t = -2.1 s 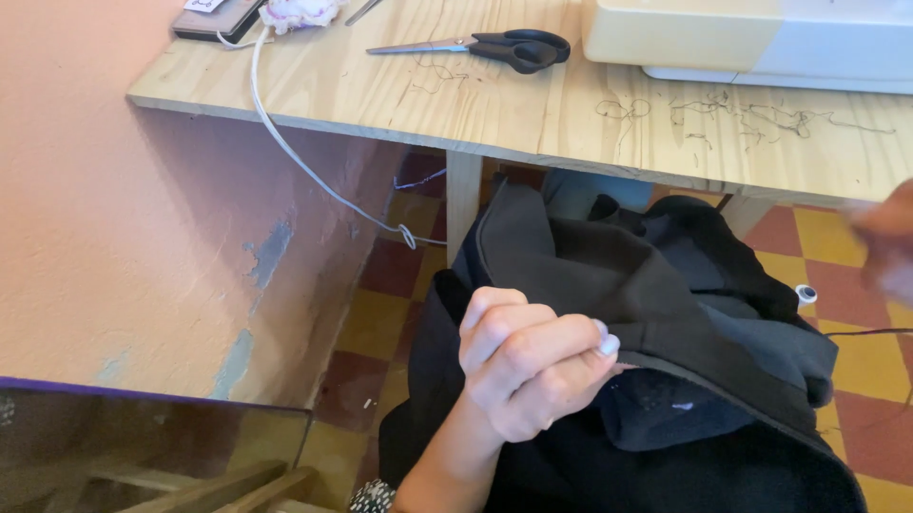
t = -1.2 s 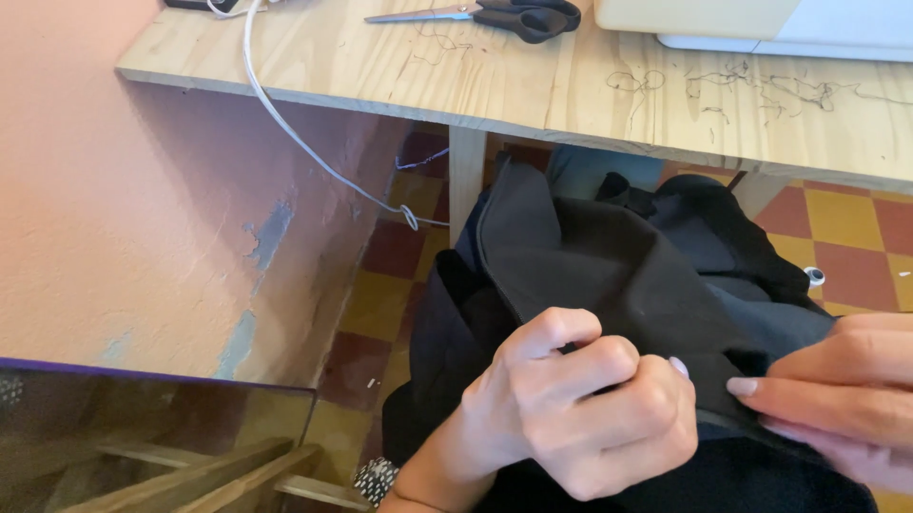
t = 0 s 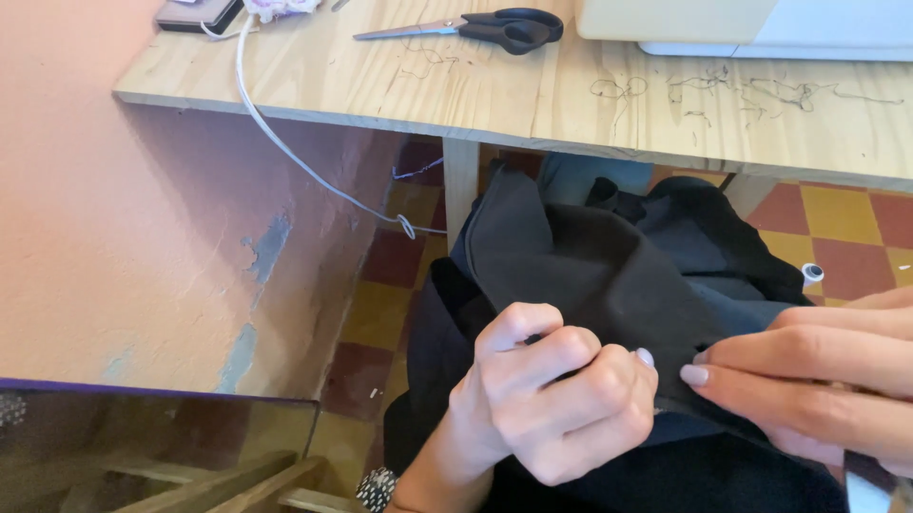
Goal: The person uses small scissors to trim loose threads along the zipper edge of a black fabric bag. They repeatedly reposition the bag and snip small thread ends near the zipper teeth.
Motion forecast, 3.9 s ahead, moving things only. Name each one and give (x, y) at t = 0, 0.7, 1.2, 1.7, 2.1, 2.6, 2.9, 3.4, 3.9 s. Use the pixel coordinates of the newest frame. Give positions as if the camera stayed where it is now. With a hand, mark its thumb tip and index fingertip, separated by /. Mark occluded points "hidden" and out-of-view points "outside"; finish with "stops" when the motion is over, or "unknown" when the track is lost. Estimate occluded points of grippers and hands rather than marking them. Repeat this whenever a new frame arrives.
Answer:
small metal thread snips: (873, 487) hidden hidden hidden hidden (892, 441) (851, 462) (863, 477) (873, 490)
left hand: (636, 337)/(628, 397) (546, 286)/(548, 322) (663, 345)/(643, 387) (681, 364)/(649, 412) (663, 355)/(638, 405) (699, 370)/(671, 408) (714, 371)/(680, 407) (684, 364)/(658, 412) (691, 368)/(664, 410)
right hand: (741, 423)/(699, 388) (771, 464)/(778, 437) (763, 473)/(749, 445) (758, 410)/(736, 377) (818, 336)/(802, 297) (752, 413)/(722, 374) (740, 384)/(737, 386) (827, 223)/(807, 182) (754, 428)/(719, 382)

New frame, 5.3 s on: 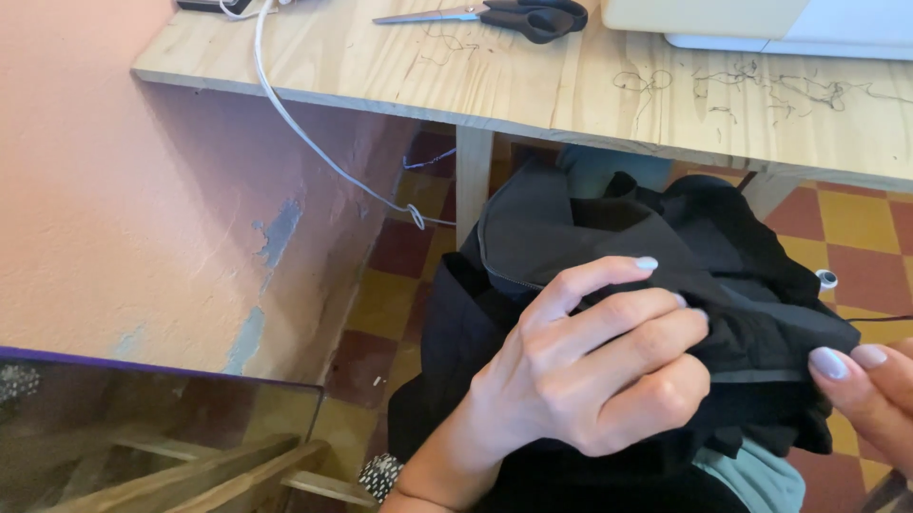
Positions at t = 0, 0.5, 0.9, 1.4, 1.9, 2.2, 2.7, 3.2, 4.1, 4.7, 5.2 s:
black zippered fabric bag: (642, 328) (631, 336) (638, 318) (652, 314) (654, 315) (654, 313) (657, 314) (653, 312) stops
small metal thread snips: hidden (842, 308) (842, 379) (841, 465) (830, 452) (801, 445) (801, 436) (791, 423) (828, 438) (791, 431) (785, 419)
left hand: (694, 352)/(689, 372) (731, 368)/(733, 342) (754, 380)/(739, 346) (756, 393)/(746, 361) (753, 389)/(744, 363) (755, 375)/(739, 366) (754, 372)/(742, 358) (762, 361)/(748, 368) (746, 371)/(744, 352) (747, 362)/(740, 352) (742, 353)/(738, 348)
right hand: (811, 375)/(832, 379) (786, 339)/(772, 350) unknown

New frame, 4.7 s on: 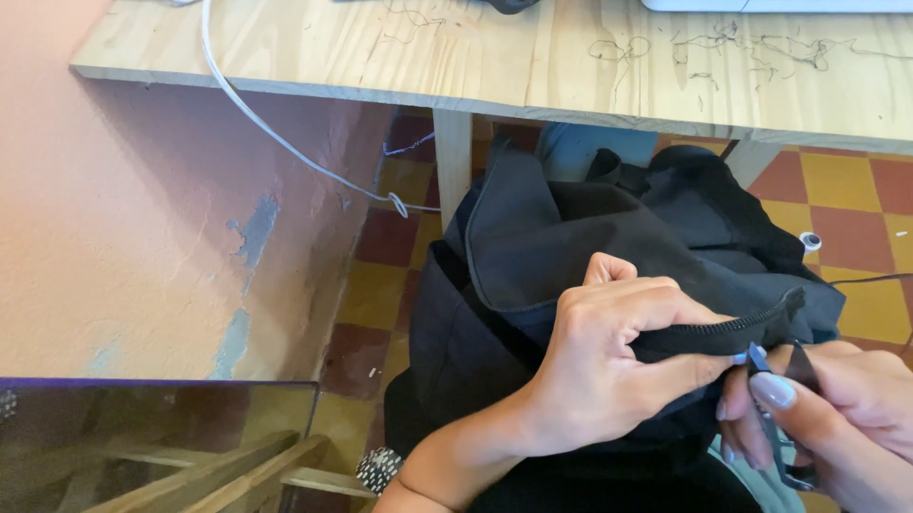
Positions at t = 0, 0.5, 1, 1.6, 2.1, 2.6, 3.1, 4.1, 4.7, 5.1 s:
small metal thread snips: (782, 413) (775, 401) (761, 388) (811, 422) (807, 410) (790, 410) (771, 378) (908, 323) (894, 333) (887, 339)
left hand: (735, 347)/(728, 337) (730, 338)/(725, 334) (721, 330)/(715, 334) (729, 346)/(728, 331) (726, 346)/(721, 326) (724, 337)/(726, 326) (731, 329)/(725, 322) (699, 419)/(676, 449) (718, 406)/(694, 434) (720, 401)/(698, 431)
right hand: (759, 375)/(722, 417) (752, 365)/(715, 405) (745, 357)/(708, 392) (780, 379)/(748, 428) (766, 361)/(744, 421) (757, 357)/(729, 414) (753, 352)/(719, 394) (853, 369)/(817, 334) (858, 408)/(881, 423) (811, 412)/(771, 346)

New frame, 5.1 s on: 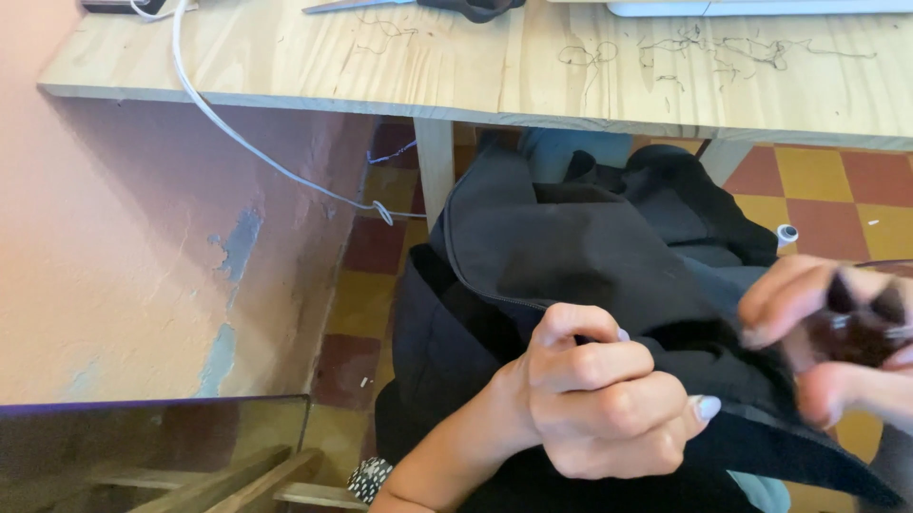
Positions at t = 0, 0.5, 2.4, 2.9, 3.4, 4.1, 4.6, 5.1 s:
black zippered fabric bag: (606, 292) (606, 292) (616, 307) (618, 306) (617, 307) (603, 303) (601, 307) (608, 303)
small metal thread snips: (859, 321) (889, 278) hidden hidden hidden (852, 340) outside (909, 424)
left hand: (701, 388)/(682, 419) (667, 379)/(675, 398) (680, 406)/(668, 425) (646, 389)/(651, 409) (652, 388)/(658, 412) (665, 398)/(653, 421) (662, 409)/(653, 418) (645, 394)/(647, 410)
right hand: (791, 395)/(752, 334) (846, 318)/(818, 313) unknown

